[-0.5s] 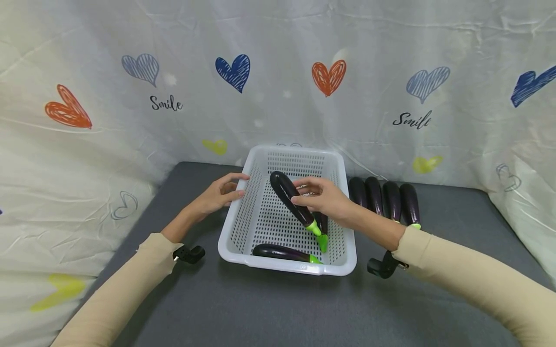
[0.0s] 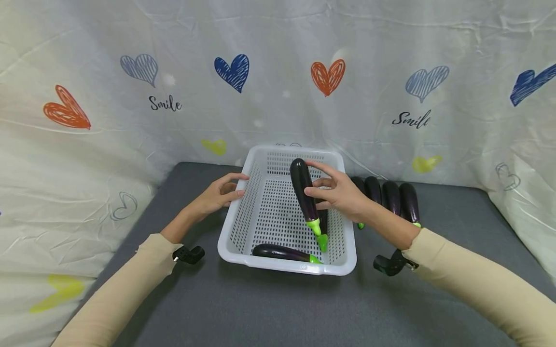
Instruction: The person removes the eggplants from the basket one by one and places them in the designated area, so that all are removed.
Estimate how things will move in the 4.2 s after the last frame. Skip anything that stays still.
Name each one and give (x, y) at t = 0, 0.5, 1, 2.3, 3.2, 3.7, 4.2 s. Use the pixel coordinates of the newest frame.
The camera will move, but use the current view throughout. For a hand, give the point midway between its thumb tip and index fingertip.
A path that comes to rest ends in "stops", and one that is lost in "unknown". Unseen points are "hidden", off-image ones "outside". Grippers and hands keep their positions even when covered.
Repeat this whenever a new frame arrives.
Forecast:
purple eggplant with green stem: (305, 194) (312, 193) (316, 196) (347, 190) (380, 188) (409, 194) (424, 207)
right hand: (305, 175) (312, 173) (315, 180) (355, 170) (387, 169) (417, 176) (431, 188)

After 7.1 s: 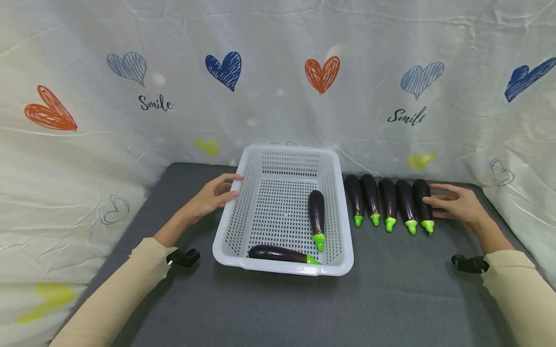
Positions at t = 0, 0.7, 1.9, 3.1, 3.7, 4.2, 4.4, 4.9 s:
right hand: (426, 193) (444, 183) (355, 182) (288, 220) (273, 231) (265, 239) (263, 242) (260, 247)

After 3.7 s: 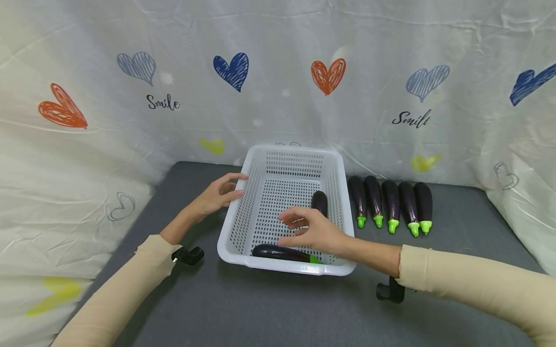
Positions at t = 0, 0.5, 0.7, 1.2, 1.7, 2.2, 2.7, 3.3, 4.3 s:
purple eggplant with green stem: (285, 254) (285, 254) (285, 254) (285, 254) (284, 253) (282, 250) (287, 240) (297, 222) (307, 213)
right hand: (277, 230) (269, 238) (267, 241) (264, 246) (263, 251) (262, 245) (269, 229) (282, 210) (301, 194)

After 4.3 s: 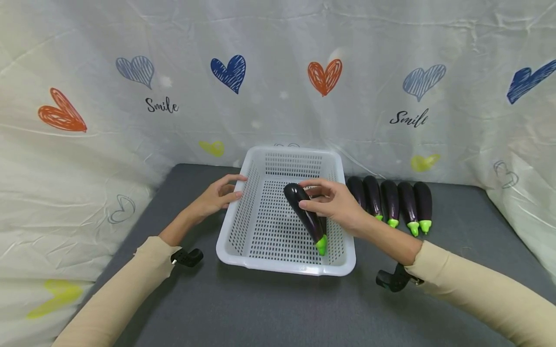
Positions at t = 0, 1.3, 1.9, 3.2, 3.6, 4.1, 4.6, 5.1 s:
purple eggplant with green stem: (306, 214) (318, 201) (330, 192) (378, 194) (394, 197) (408, 203) (424, 205) (440, 210)
right hand: (299, 195) (318, 174) (336, 164) (386, 171) (404, 174) (417, 182) (432, 186) (444, 190)

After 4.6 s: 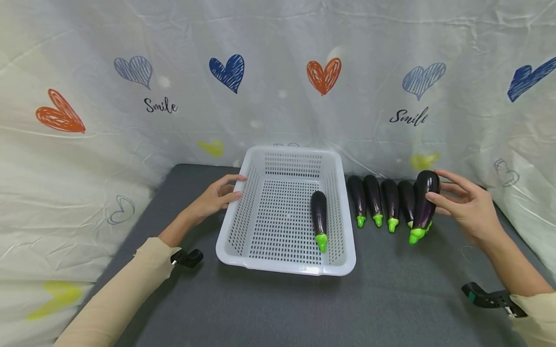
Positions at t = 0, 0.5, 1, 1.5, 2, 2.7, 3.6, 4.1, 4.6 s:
purple eggplant with green stem: (424, 204) (440, 209) (448, 209) (448, 209) (445, 208) (441, 210) stops
right hand: (432, 185) (444, 189) (452, 189) (451, 189) (448, 189) (445, 192) (431, 173) (404, 170) (371, 171)

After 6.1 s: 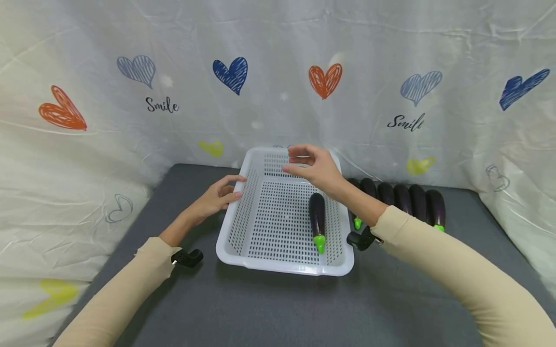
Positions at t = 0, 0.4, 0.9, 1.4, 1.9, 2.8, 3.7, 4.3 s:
right hand: (285, 160) (283, 153) (280, 155) (276, 161) (282, 166) (298, 169) (283, 176) (279, 184)

